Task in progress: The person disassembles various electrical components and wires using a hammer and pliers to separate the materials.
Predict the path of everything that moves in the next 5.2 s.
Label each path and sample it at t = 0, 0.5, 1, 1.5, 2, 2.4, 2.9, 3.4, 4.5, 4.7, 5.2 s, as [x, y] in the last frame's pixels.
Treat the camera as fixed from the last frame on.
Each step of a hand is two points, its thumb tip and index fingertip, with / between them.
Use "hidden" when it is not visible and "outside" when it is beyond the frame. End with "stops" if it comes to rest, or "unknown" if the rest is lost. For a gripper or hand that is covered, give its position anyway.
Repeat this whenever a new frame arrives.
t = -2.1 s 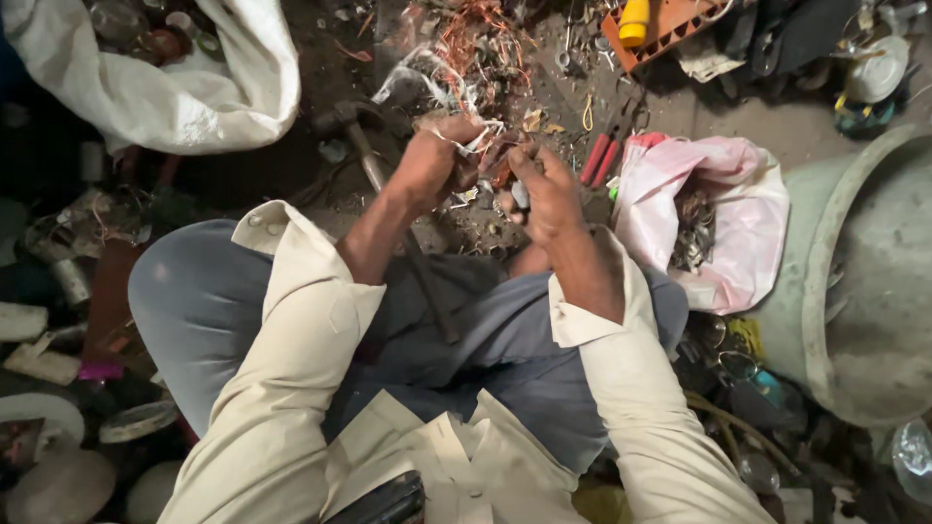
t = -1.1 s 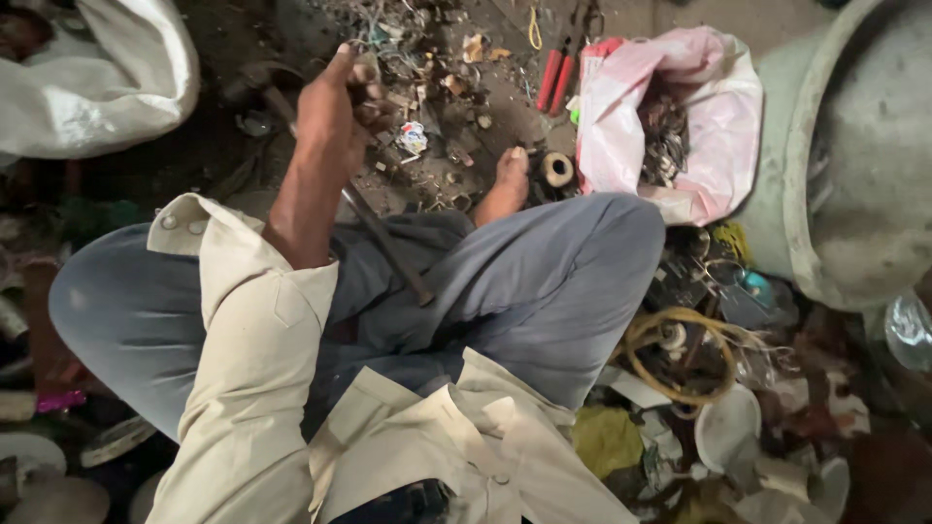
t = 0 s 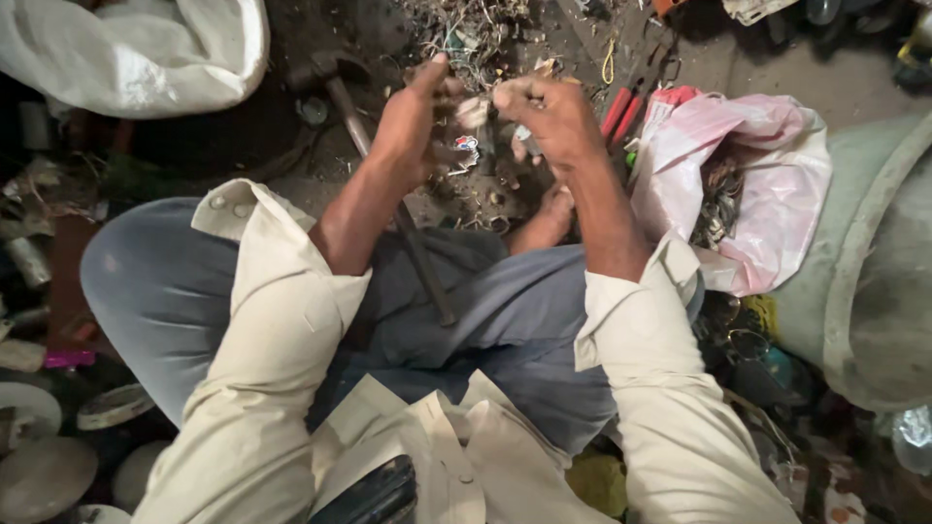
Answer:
small curved grey scrap piece: hidden hidden [498, 77] [467, 80] [477, 89] [484, 88] [611, 173] hidden hidden hidden hidden
pink and white plastic bag of metal bits: [731, 189] [731, 189] [731, 189] [731, 189] [731, 189] [731, 189] [731, 189] [708, 209] [721, 174] stops
left hand: [442, 66]/[455, 88] [446, 87]/[453, 115] [393, 49]/[402, 63] [459, 86]/[464, 87] [453, 103]/[467, 85] [467, 105]/[469, 102] [429, 88]/[435, 91] [452, 124]/[453, 130] [346, 103]/[435, 120] [292, 79]/[391, 97] [285, 24]/[329, 51]
right hand: [513, 100]/[513, 97] [510, 142]/[515, 122] [495, 94]/[508, 94] [484, 103]/[478, 101] [486, 97]/[489, 74] [494, 91]/[499, 75] [604, 178]/[601, 162] [628, 221]/[624, 208] [537, 136]/[541, 114] [503, 144]/[501, 108] outside

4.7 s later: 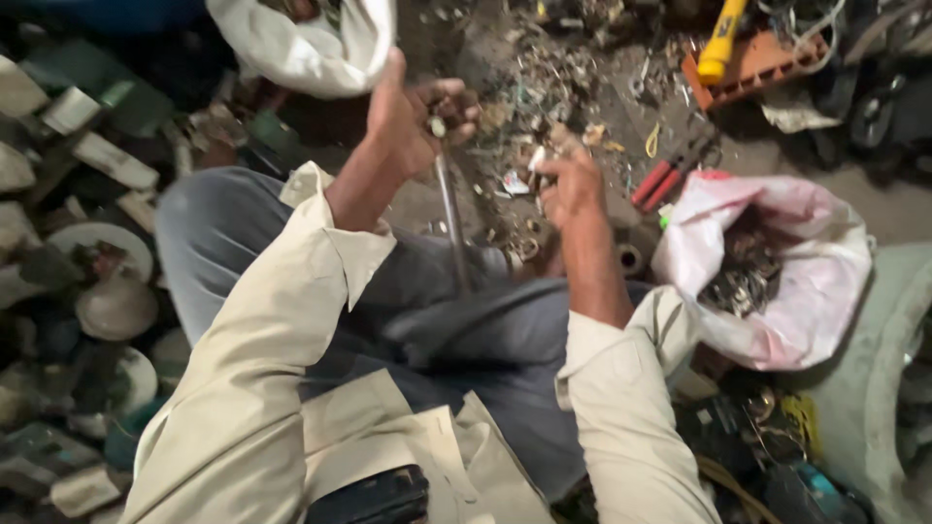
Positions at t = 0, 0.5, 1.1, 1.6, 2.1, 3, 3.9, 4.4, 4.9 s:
claw hammer: [447, 196] [447, 196] [447, 196] [447, 196] [429, 167] [394, 137] stops
left hand: [386, 57]/[455, 89] [396, 32]/[421, 57] [425, 63]/[425, 52] [439, 65]/[444, 77] [438, 143]/[440, 146] [441, 107]/[437, 110] [485, 111]/[482, 118] [465, 65]/[470, 83] [474, 64]/[473, 78]
right hand: [542, 164]/[548, 136] outside [579, 59]/[578, 53] [533, 102]/[539, 84] [493, 106]/[487, 80] [473, 103]/[475, 103] [494, 126]/[483, 127] [557, 95]/[556, 84] [558, 54]/[562, 41]

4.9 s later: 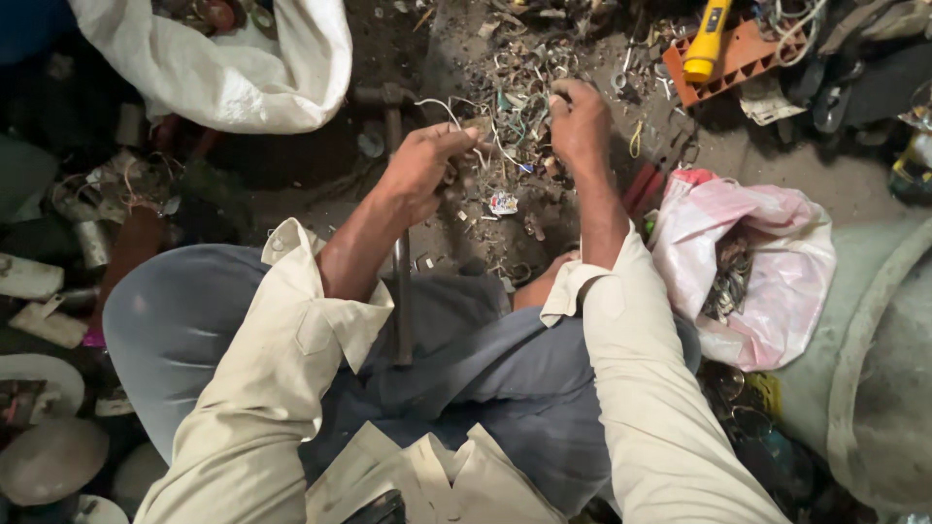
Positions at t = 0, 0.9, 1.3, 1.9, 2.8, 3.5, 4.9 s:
short white wire: [459, 119] [430, 68] hidden hidden hidden hidden hidden
left hand: [472, 133]/[472, 148] [450, 99]/[447, 83] [383, 63]/[426, 68] [398, 91]/[459, 113] [392, 92]/[418, 106] [421, 93]/[433, 111] [475, 137]/[477, 133]
right hand: [550, 95]/[554, 80] [470, 108]/[455, 97] outside [446, 161]/[448, 149] [529, 151]/[533, 132] [486, 141]/[474, 104] [546, 126]/[543, 125]

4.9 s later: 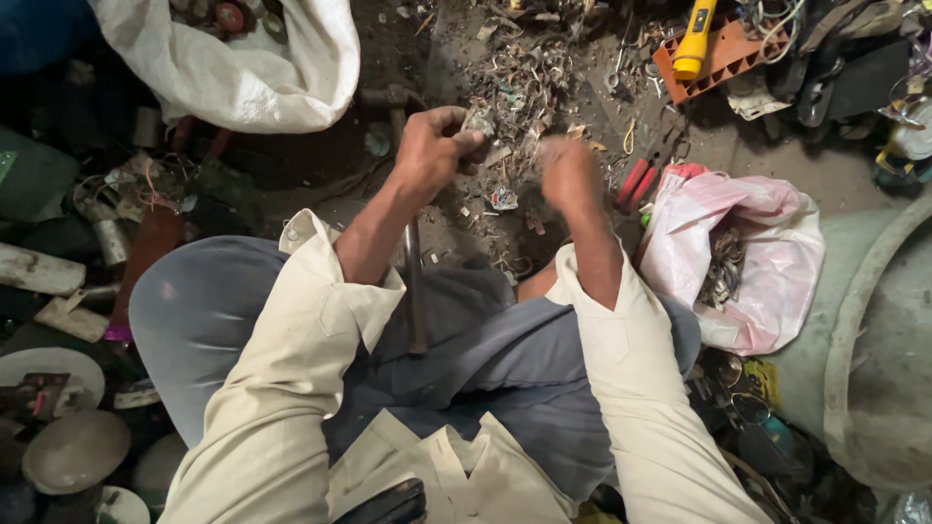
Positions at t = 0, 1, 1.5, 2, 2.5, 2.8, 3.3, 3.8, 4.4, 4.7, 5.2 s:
thin flat metal strip: hidden hidden hidden [490, 130] [492, 132] [507, 142] [504, 148] [504, 155] [499, 153] [504, 137] [500, 133]
left hand: [480, 134]/[481, 131] [426, 104]/[417, 95] [436, 106]/[434, 102] [479, 133]/[485, 118] [481, 128]/[487, 113] [492, 134]/[504, 138] [492, 137]/[501, 143] [486, 144]/[488, 155] [472, 124]/[478, 131] [485, 129]/[484, 125] [465, 107]/[474, 118]
right hand: [548, 125]/[545, 125] [509, 151]/[502, 140] [499, 149]/[500, 144] [495, 145]/[493, 129] [492, 147]/[496, 122] [513, 156]/[516, 134] [502, 167]/[508, 142] [502, 162]/[502, 140] [535, 137]/[528, 127] [525, 135]/[526, 124] [528, 143]/[529, 122]

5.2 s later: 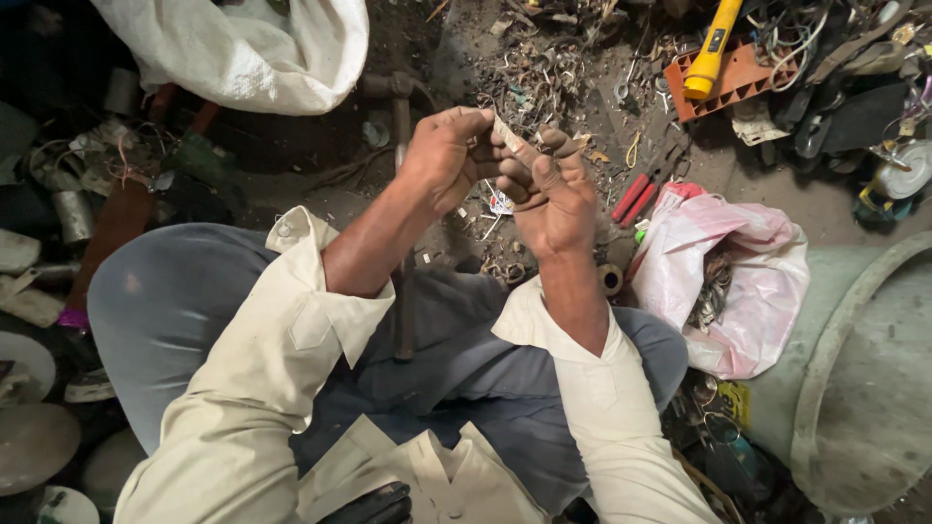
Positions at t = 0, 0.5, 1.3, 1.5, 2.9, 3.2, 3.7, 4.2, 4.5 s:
white woven sack of scrap: [237, 44] [237, 44] [237, 44] [237, 44] hidden [278, 5] outside [247, 35] [247, 35]
red-handled pliers with rusty disc on the jaws: [186, 111] [186, 111] hidden hidden [216, 70] [295, 100] [407, 141] [500, 176] [613, 218]
thin flat metal strip: [517, 143] [528, 147] [543, 157] [537, 171] [433, 154] [441, 163] [432, 149] [730, 209] outside
left hand: [483, 111]/[490, 124] [491, 114]/[505, 118] [493, 128]/[508, 123] [501, 150]/[509, 141] [279, 60]/[258, 44] [281, 19]/[266, 29] [241, 62]/[234, 51] [480, 186]/[488, 173] [602, 230]/[604, 212]
right hand: [546, 157]/[548, 135] [541, 162]/[544, 148] [574, 159]/[595, 139] [563, 179]/[569, 156] [456, 167]/[452, 156] [454, 169]/[449, 159] [459, 163]/[452, 153] [854, 202]/[856, 199] outside

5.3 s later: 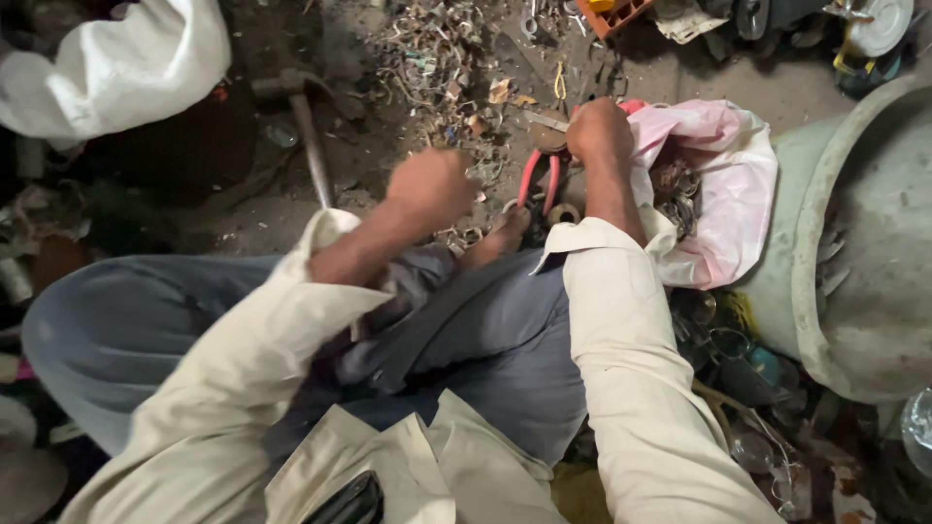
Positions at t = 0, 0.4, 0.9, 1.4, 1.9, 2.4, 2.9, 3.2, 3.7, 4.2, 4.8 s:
thin flat metal strip: [550, 122] [534, 114] [531, 98] [489, 86] hidden hidden hidden hidden hidden hidden hidden
left hand: [475, 186]/[461, 179] [384, 179]/[381, 168] [396, 175]/[383, 167] [405, 147]/[408, 149] [407, 148]/[406, 150] [400, 136]/[400, 133] [368, 111]/[376, 112] [364, 108]/[370, 113] [367, 116]/[375, 113] [371, 104]/[374, 108] [350, 91]/[356, 93]
right hand: [577, 113]/[587, 123] [568, 118]/[567, 130] [551, 103]/[552, 104] [511, 121]/[512, 120] [577, 86]/[576, 83] [549, 68]/[558, 66] [514, 75]/[525, 68] [513, 89]/[525, 69] [455, 13]/outside [506, 29]/[506, 8] [445, 110]/[439, 85]

